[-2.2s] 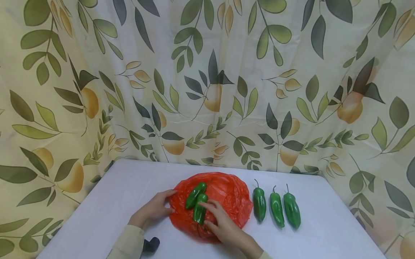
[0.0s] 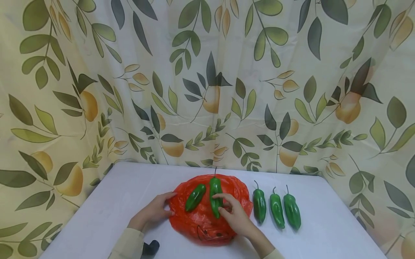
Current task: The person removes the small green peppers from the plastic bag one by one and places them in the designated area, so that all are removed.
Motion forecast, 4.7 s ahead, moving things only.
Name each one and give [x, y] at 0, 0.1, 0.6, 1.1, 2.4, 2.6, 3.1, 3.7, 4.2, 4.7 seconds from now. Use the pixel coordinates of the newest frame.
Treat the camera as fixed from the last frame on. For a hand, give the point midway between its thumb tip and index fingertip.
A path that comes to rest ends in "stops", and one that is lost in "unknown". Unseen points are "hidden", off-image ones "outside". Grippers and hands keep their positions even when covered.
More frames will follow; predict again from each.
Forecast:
small green pepper: [216, 196] [218, 196] [228, 189] [242, 184] [288, 182] [290, 186] [302, 195] [307, 206] [308, 211] [310, 213]
right hand: [222, 201] [224, 201] [234, 194] [246, 190] [292, 183] [294, 187] [306, 192] [311, 203] [312, 208] [315, 210]

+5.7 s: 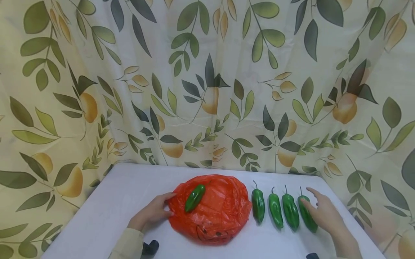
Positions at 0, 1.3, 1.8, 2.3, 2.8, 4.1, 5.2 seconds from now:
right hand: [311, 192] [253, 197] [220, 199] [204, 199] [200, 200] [198, 201] [199, 198]

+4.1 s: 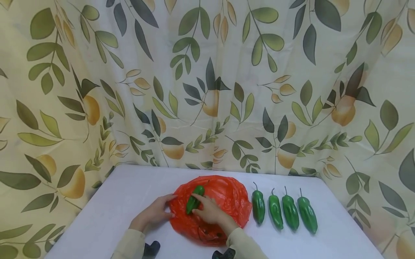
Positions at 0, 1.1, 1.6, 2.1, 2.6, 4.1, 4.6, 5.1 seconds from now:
small green pepper: [195, 199] [195, 199] [194, 198] [196, 199] [201, 201] [225, 201] [244, 195] [262, 190]
right hand: [199, 202] [200, 199] [199, 200] [202, 201] [207, 202] [231, 198] [250, 194] [267, 190]

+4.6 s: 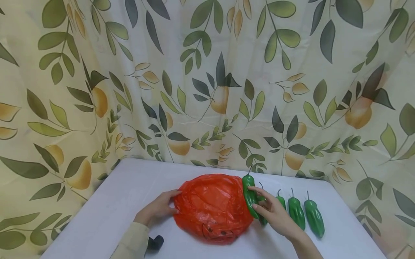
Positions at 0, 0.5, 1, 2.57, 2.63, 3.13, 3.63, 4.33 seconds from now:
small green pepper: [250, 196] [269, 192] [289, 191] [328, 211] [329, 211] [330, 219] stops
right hand: [257, 194] [274, 192] [294, 191] [333, 205] [334, 206] [336, 216] unknown

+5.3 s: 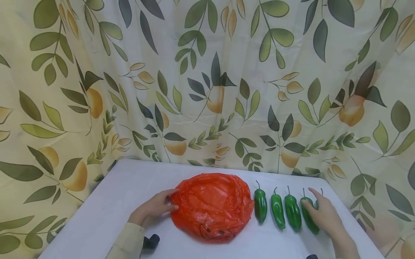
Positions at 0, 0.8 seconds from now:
right hand: [313, 191] [298, 191]

